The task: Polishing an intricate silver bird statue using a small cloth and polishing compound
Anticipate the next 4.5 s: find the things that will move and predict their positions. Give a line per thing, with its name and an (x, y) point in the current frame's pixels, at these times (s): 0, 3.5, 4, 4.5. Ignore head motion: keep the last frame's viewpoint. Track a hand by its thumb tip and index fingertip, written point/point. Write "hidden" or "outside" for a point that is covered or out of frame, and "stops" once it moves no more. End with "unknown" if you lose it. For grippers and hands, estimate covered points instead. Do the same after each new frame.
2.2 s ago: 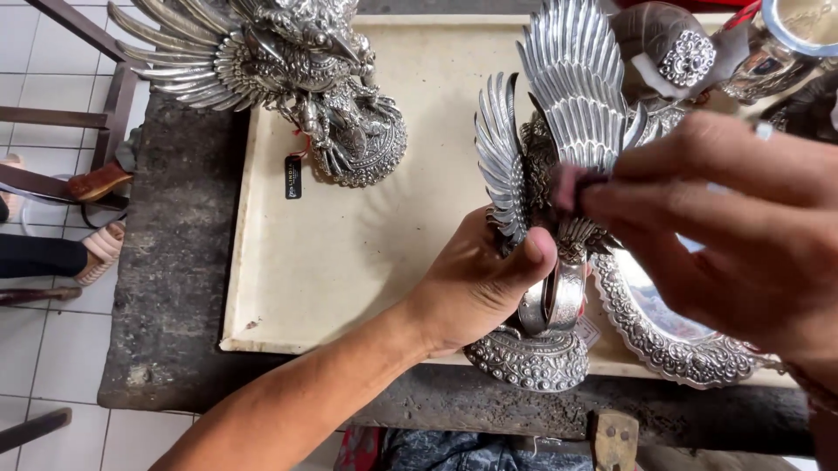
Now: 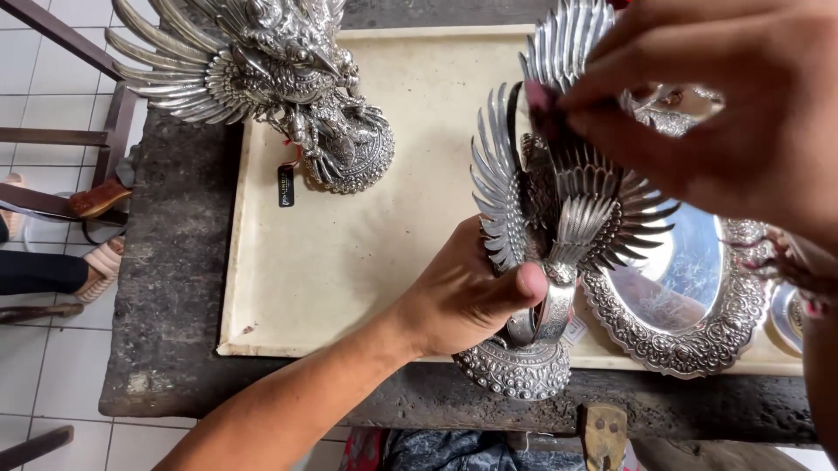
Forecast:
silver winged bird statue: (550, 220) (562, 222) (563, 220) (569, 222)
small maroon polishing cloth: (546, 110) (573, 28) (587, 82) (579, 68)
left hand: (542, 276)/(570, 269) (597, 319)/(618, 258) (601, 310)/(619, 248) (603, 319)/(629, 251)
right hand: (554, 97)/(566, 88) (601, 32)/(597, 44) (637, 39)/(624, 30) outside/(634, 2)

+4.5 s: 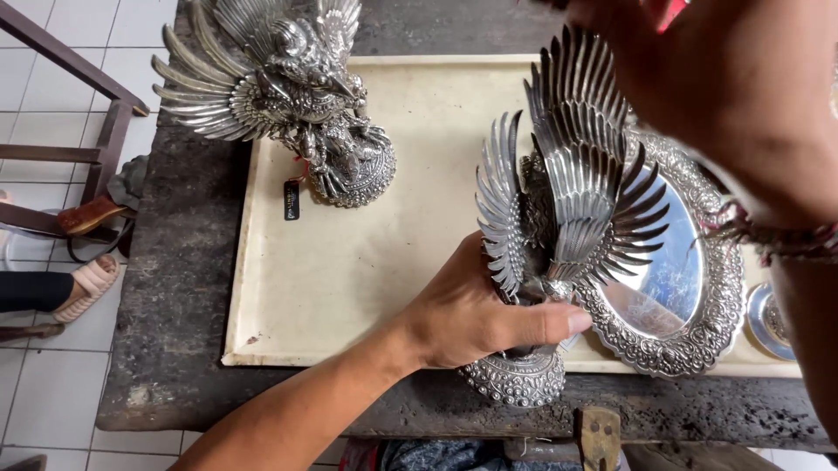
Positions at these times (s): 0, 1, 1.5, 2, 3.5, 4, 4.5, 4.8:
silver winged bird statue: (554, 230) (548, 235) (541, 226) (540, 230) (547, 234) (549, 232) (542, 230) (533, 223)
small maroon polishing cloth: (558, 96) (542, 72) (571, 144) (597, 63) (540, 155) (590, 138) (605, 48) (559, 237)
left hand: (586, 317)/(607, 256) (581, 325)/(598, 271) (576, 320)/(583, 279) (581, 320)/(598, 258) (582, 323)/(582, 288) (584, 327)/(581, 286) (577, 326)/(587, 259) (566, 322)/(580, 278)
right hand: outside/(604, 40) (545, 65)/(552, 55) (569, 142)/(585, 134) (599, 120)/(629, 107) (550, 120)/(563, 124) (611, 120)/(621, 124) (623, 78)/(656, 94) (575, 225)/(579, 234)

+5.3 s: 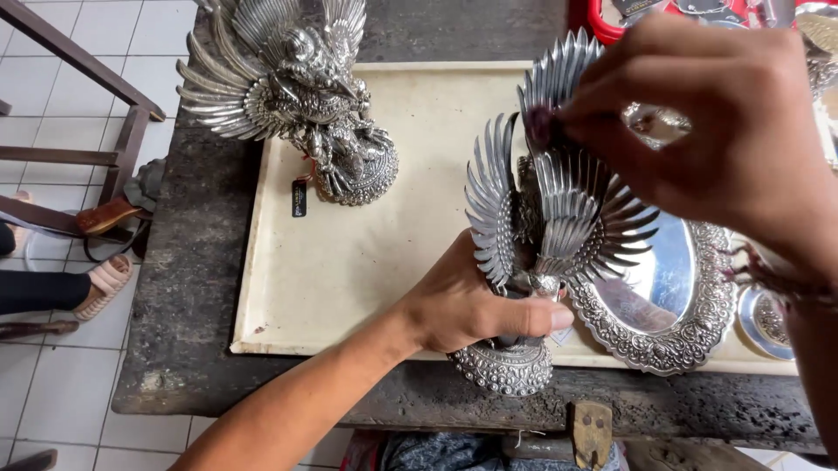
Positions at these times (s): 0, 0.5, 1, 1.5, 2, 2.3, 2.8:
small maroon polishing cloth: (542, 126) (543, 179) (613, 57) (588, 23) (563, 94) (559, 206) (560, 118)
left hand: (569, 319)/(593, 254) (568, 313)/(576, 267) (568, 308)/(566, 284) (566, 311)/(572, 279) (568, 318)/(587, 259) (568, 307)/(571, 272) (566, 305)/(558, 288)
right hand: (553, 115)/(563, 121) (557, 166)/(559, 170) (638, 52)/(645, 64) (610, 24)/(613, 26) (565, 82)/(589, 95) (565, 207)/(582, 201) (553, 122)/(577, 117)

